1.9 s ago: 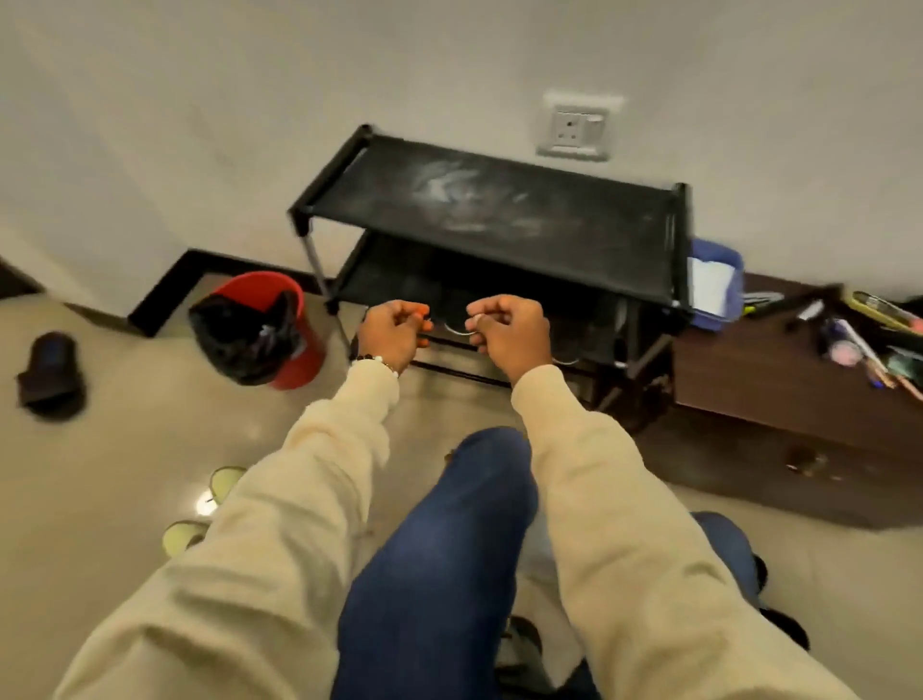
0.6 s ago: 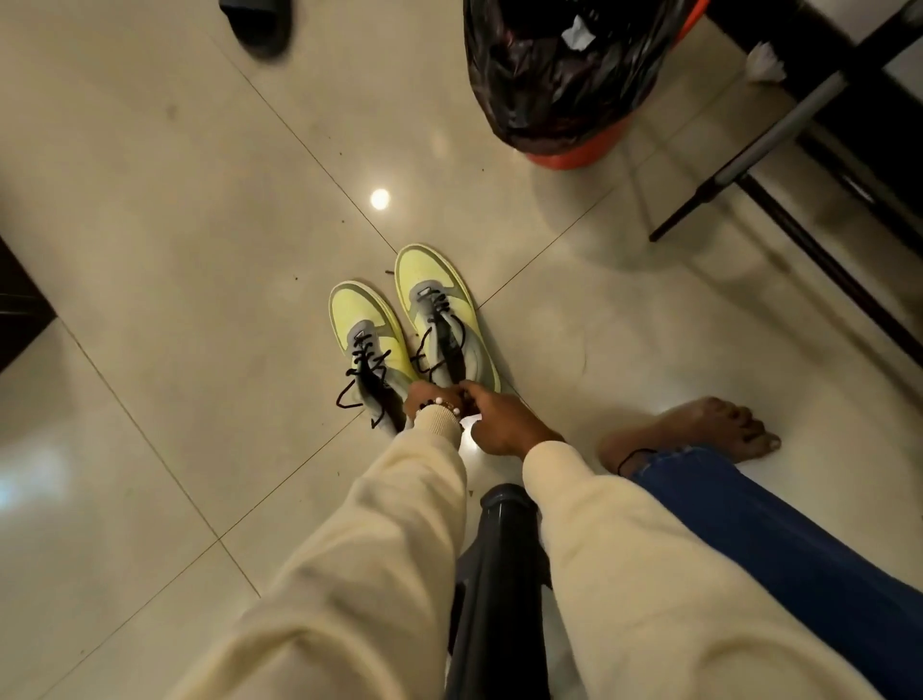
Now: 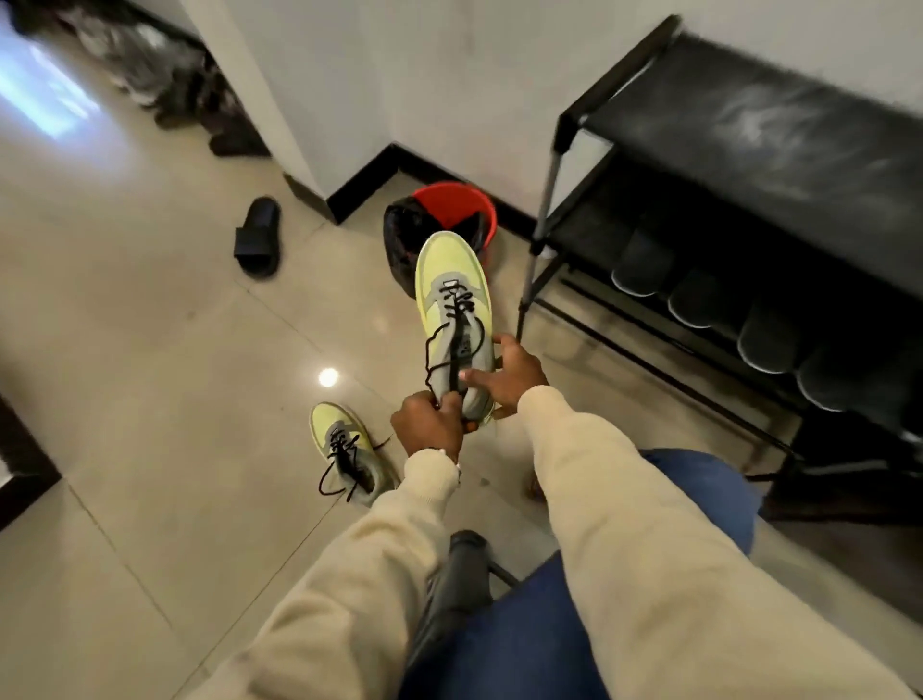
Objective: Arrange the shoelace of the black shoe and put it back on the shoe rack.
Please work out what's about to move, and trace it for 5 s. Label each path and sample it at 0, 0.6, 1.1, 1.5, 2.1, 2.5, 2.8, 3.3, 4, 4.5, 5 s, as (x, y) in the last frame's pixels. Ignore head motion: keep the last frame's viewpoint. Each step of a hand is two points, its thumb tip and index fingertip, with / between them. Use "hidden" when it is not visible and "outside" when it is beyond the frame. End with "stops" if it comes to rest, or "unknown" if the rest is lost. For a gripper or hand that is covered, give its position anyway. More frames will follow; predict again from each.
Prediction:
yellow and grey sneaker with black laces: (454, 326) outside outside outside outside outside outside outside outside outside outside
left hand: (450, 396)/(449, 418) outside/(920, 382) outside outside outside outside outside outside outside outside outside
right hand: (456, 373)/(486, 341) outside outside outside outside outside outside outside outside outside outside

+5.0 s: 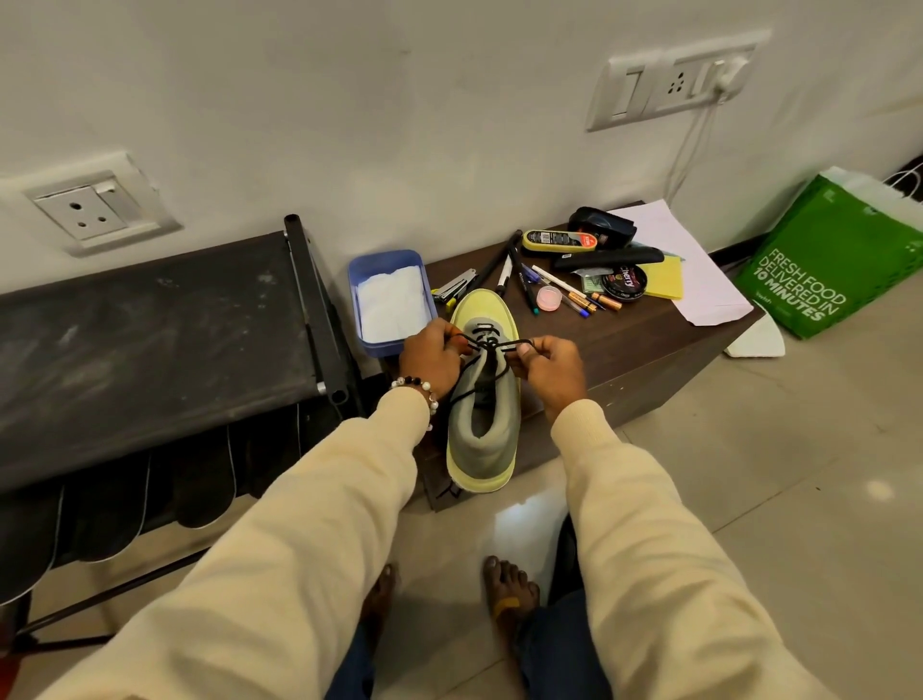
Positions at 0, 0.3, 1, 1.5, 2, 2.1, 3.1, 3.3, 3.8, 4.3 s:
yellow and grey sneaker with black laces: (483, 390) (484, 390) (483, 390) (484, 391) (483, 390) (483, 391) (488, 440) stops
left hand: (456, 336)/(458, 334) (458, 351)/(460, 348) (465, 348)/(460, 352) (464, 340)/(458, 354) (430, 327)/(416, 348) (432, 322)/(431, 351) outside outside outside outside
right hand: (520, 349)/(511, 349) (522, 352)/(523, 349) (497, 368)/(513, 374) (538, 360)/(537, 360) (567, 350)/(565, 352) (565, 353)/(563, 355) outside outside outside outside

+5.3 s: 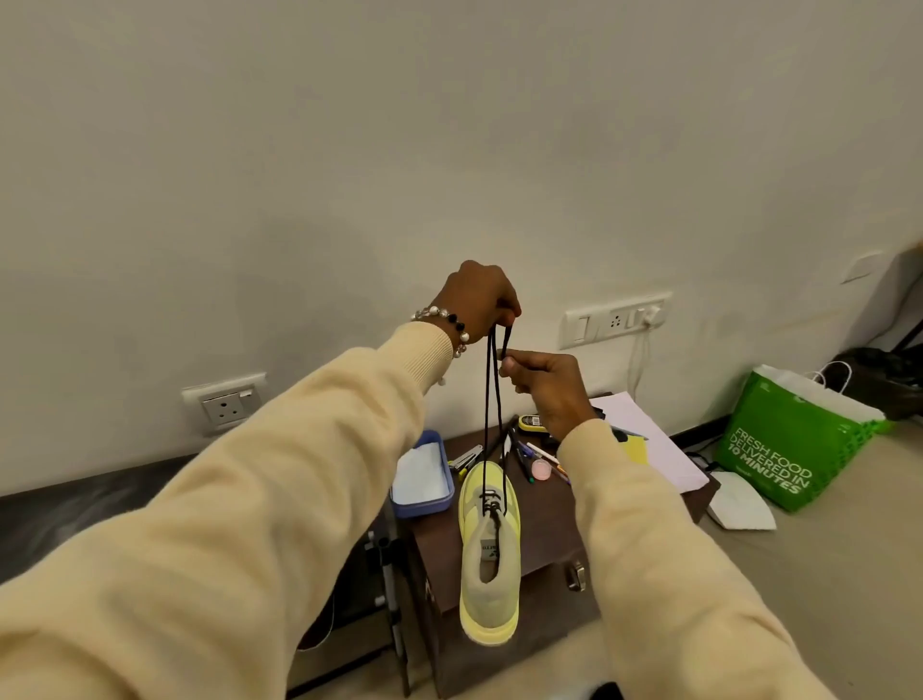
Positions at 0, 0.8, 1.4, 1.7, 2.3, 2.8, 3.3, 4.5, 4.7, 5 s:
left hand: (508, 311)/(514, 305) (494, 397)/(506, 395) (484, 404)/(491, 399) (463, 408)/(467, 401) (497, 462)/(498, 461) (490, 485)/(482, 480) (456, 515)/(451, 524) (491, 536)/(489, 538) (487, 534)/(479, 521) (483, 533)/(471, 517)
right hand: (506, 365)/(501, 355) (512, 362)/(506, 361) (497, 426)/(488, 427) (481, 429)/(473, 432) (502, 435)/(502, 445) (508, 480)/(498, 479) (498, 516)/(491, 511) (500, 537)/(501, 532) (494, 532)/(498, 527) (498, 529)/(494, 522)

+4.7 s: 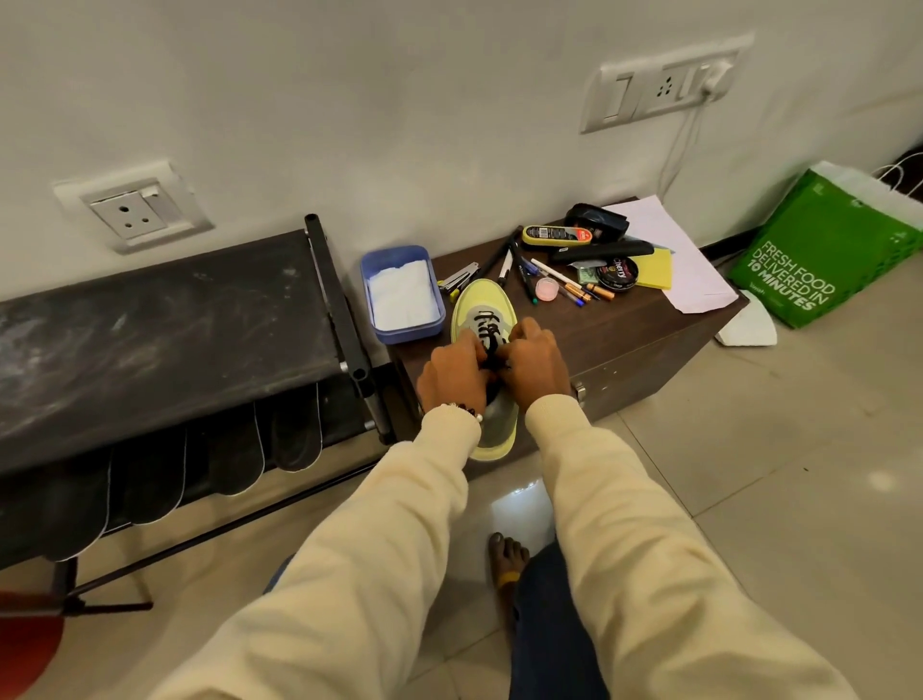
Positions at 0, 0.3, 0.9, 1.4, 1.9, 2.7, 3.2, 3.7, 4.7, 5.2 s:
yellow and grey sneaker with black laces: (487, 369) (488, 363) (488, 364) (484, 364) (486, 363) (486, 364) (473, 375) (40, 592) outside outside
left hand: (485, 362)/(476, 349) (480, 361)/(466, 344) (475, 359)/(455, 336) (485, 374)/(460, 351) (481, 357)/(457, 335) (487, 372)/(461, 376) (470, 378)/(444, 398) (35, 575)/(28, 612) outside outside
right hand: (493, 359)/(497, 354) (497, 356)/(493, 349) (490, 353)/(493, 344) (492, 359)/(491, 354) (488, 351)/(507, 334) (492, 364)/(517, 352) (481, 372)/(507, 347) (22, 600)/(107, 512) outside outside

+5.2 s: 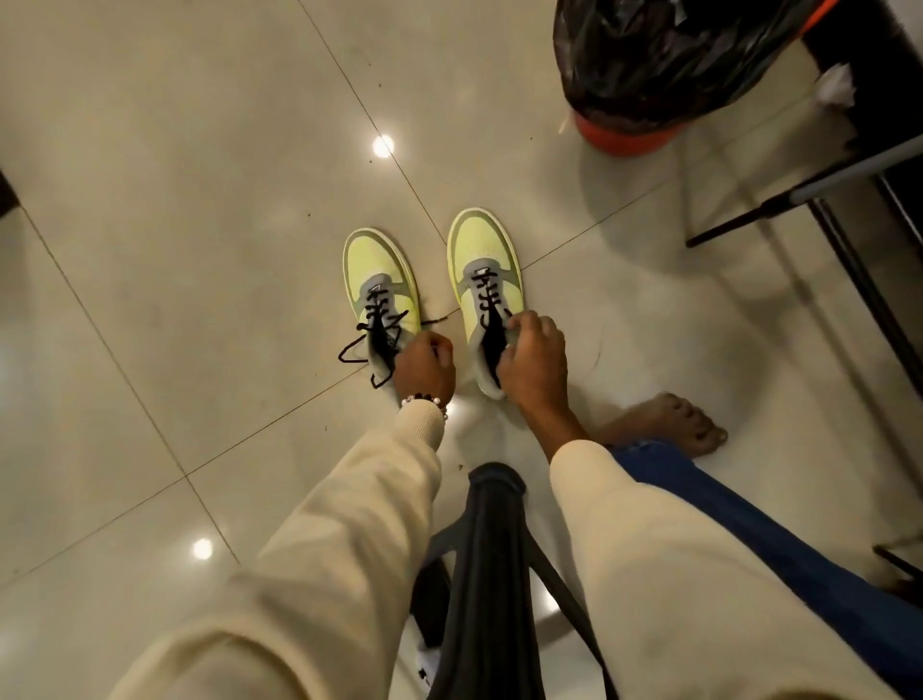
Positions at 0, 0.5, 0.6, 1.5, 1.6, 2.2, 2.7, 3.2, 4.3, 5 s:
yellow and grey sneaker with black laces: (384, 306) (386, 314) (385, 315) hidden hidden hidden hidden hidden outside outside
left hand: (440, 346)/(442, 348) (405, 368)/(380, 370) (394, 372)/(375, 373) outside unknown
right hand: (506, 344)/(509, 319) (429, 428)/(413, 374) (424, 428)/(413, 375) outside unknown

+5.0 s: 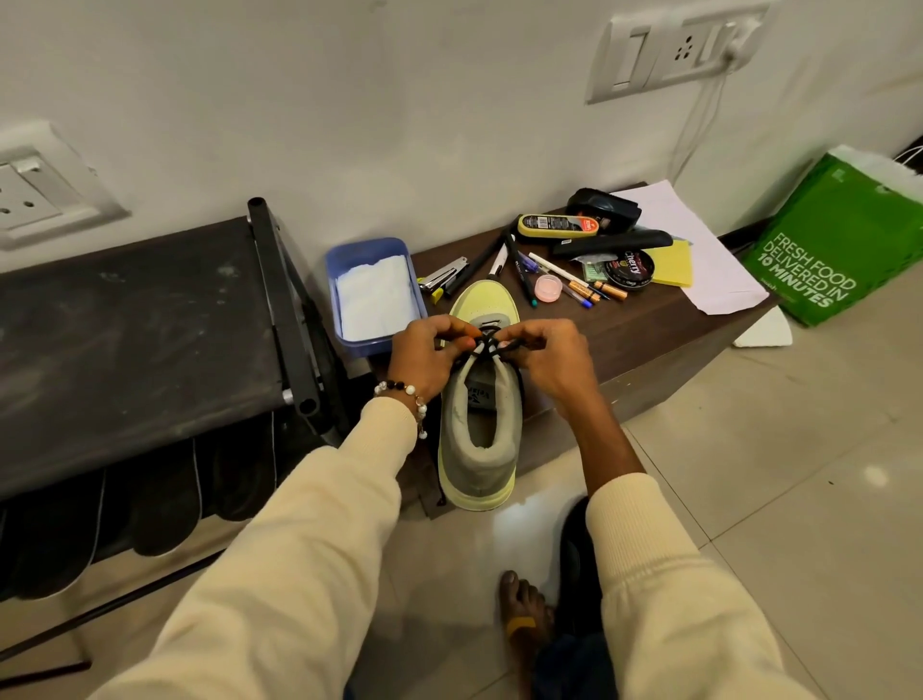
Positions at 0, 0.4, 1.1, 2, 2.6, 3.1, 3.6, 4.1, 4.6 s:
left hand: (470, 342)/(476, 333) (454, 330)/(459, 327) (458, 334)/(454, 328) (461, 354)/(468, 337) (445, 330)/(456, 326) (449, 331)/(450, 334) (455, 363)/(458, 356) (449, 351)/(454, 343) (420, 350)/(416, 350)
right hand: (505, 351)/(494, 338) (515, 343)/(504, 341) (518, 347)/(517, 339) (510, 352)/(506, 347) (515, 355)/(512, 350) (517, 351)/(513, 352) (512, 372)/(510, 367) (510, 368)/(506, 356) (531, 361)/(534, 364)

